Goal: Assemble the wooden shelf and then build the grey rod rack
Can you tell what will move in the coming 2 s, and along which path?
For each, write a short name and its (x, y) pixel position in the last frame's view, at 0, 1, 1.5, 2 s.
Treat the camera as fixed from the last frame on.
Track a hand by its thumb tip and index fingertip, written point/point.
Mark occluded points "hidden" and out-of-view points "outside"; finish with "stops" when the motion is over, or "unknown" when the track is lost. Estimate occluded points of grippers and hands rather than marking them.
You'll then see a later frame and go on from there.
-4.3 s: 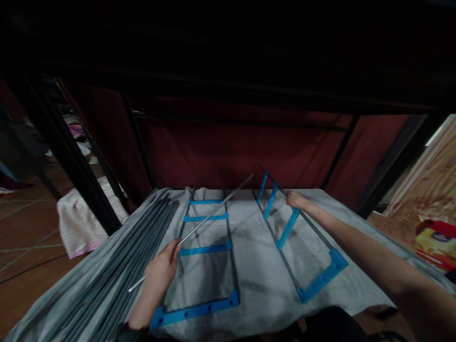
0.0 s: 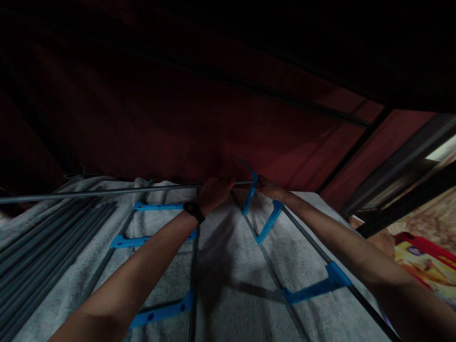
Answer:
long grey metal rod: (142, 192) (149, 189) (149, 185) (149, 198)
left hand: (228, 187)/(234, 183) (234, 187)/(238, 184) (236, 185)/(236, 186) (241, 187)/(240, 187)

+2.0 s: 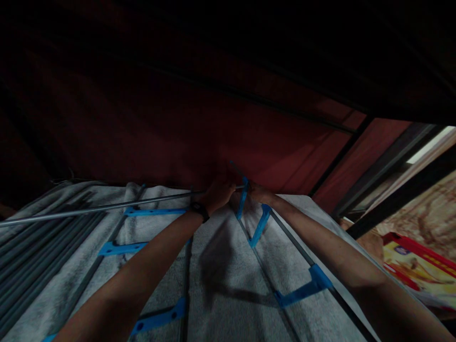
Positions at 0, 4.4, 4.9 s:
grey rack side frame with blue brackets: (139, 280) (52, 329) (54, 328)
long grey metal rod: (142, 202) (171, 190) (171, 190)
left hand: (235, 191)/(234, 190) (46, 238)/(45, 243) (59, 235)/(59, 225)

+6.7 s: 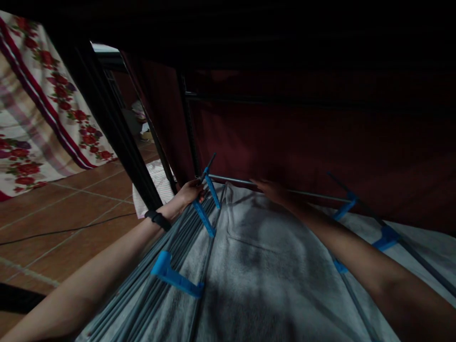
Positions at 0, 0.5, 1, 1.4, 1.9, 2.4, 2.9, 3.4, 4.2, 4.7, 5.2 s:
grey rack side frame with blue brackets: (189, 256) (190, 255) (193, 255) (194, 255) (196, 253) (197, 248) (200, 240) (212, 241) (206, 242) (211, 244) (208, 247)
long grey metal rod: (274, 188) (278, 189) (282, 190) (284, 189) (286, 190) (290, 190) (301, 192) (306, 191) stops
left hand: (209, 186)/(204, 187) (213, 186)/(206, 187) (216, 186)/(212, 188) (217, 187)/(214, 188) (219, 187)/(217, 187) (222, 188)/(222, 187) (231, 185)/(229, 186) (238, 178)/(233, 181) (235, 181)/(230, 185) (238, 182)/(232, 186) (237, 177)/(235, 174)
right hand: (261, 188)/(250, 179) (261, 188)/(251, 181) (264, 189)/(255, 181) (266, 188)/(256, 181) (268, 189)/(258, 180) (272, 190)/(260, 182) (271, 188)/(266, 181) (276, 186)/(271, 180) (272, 189)/(268, 184) (272, 188)/(269, 184) (263, 186)/(260, 182)

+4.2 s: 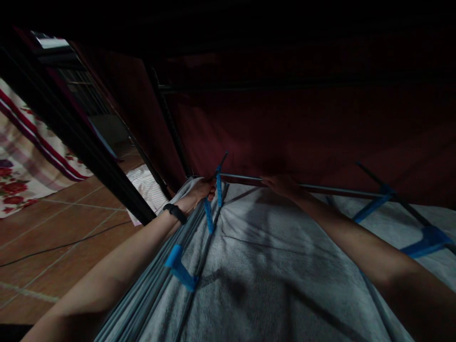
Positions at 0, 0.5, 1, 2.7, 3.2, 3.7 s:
grey rack side frame with blue brackets: (424, 276) (424, 276) (424, 276) (424, 276) (424, 276) outside
grey rack side frame with blue brackets: (192, 249) (198, 251) (197, 253) hidden (187, 278) (182, 286)
left hand: (221, 179)/(216, 184) (224, 180)/(218, 185) (223, 174)/(221, 171) unknown
right hand: (262, 183)/(259, 177) (263, 182)/(260, 178) (253, 181)/(250, 176) (264, 181)/(261, 168) outside outside

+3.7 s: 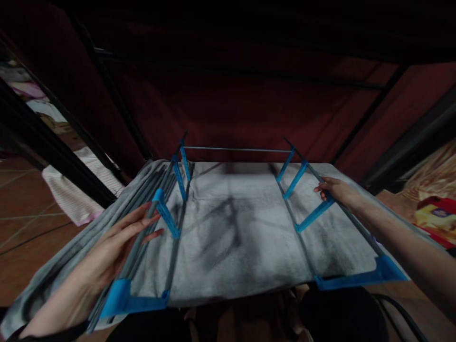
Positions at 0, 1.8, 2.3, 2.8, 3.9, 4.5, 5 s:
long grey metal rod: hidden (120, 255) (185, 269) (273, 288) (225, 214) (224, 208) (235, 217)
left hand: (152, 221)/(152, 205) (113, 277)/(111, 271) unknown
right hand: (319, 186)/(314, 184) (342, 200)/(339, 193) (443, 259)/(427, 232) (286, 279)/(275, 271) (240, 203)/(240, 204) (261, 207)/(259, 205) (294, 271)/(286, 262)

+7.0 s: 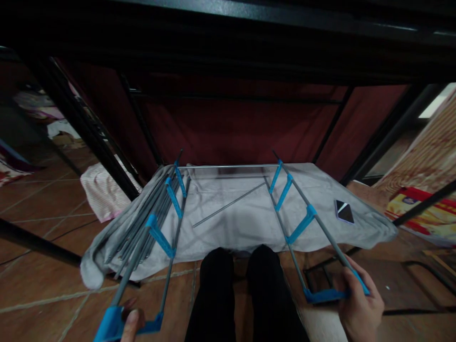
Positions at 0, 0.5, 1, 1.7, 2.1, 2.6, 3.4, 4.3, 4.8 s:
grey rack side frame with blue brackets: (301, 226) (307, 231) (309, 229) (309, 229) (311, 234) (313, 235) (310, 227) (298, 207) (291, 204)
long grey metal rod: (231, 203) (231, 203) (231, 203) (229, 204) (228, 205) (223, 195) (222, 194) (227, 196) (226, 194)
right hand: (345, 267)/(344, 260) (370, 292)/(363, 271) (311, 273)/(316, 258) (265, 201)/(272, 197) (269, 194)/(273, 190) (271, 196)/(270, 192) (270, 195)/(269, 191) (267, 194)/(269, 192) (241, 192)/(238, 189)

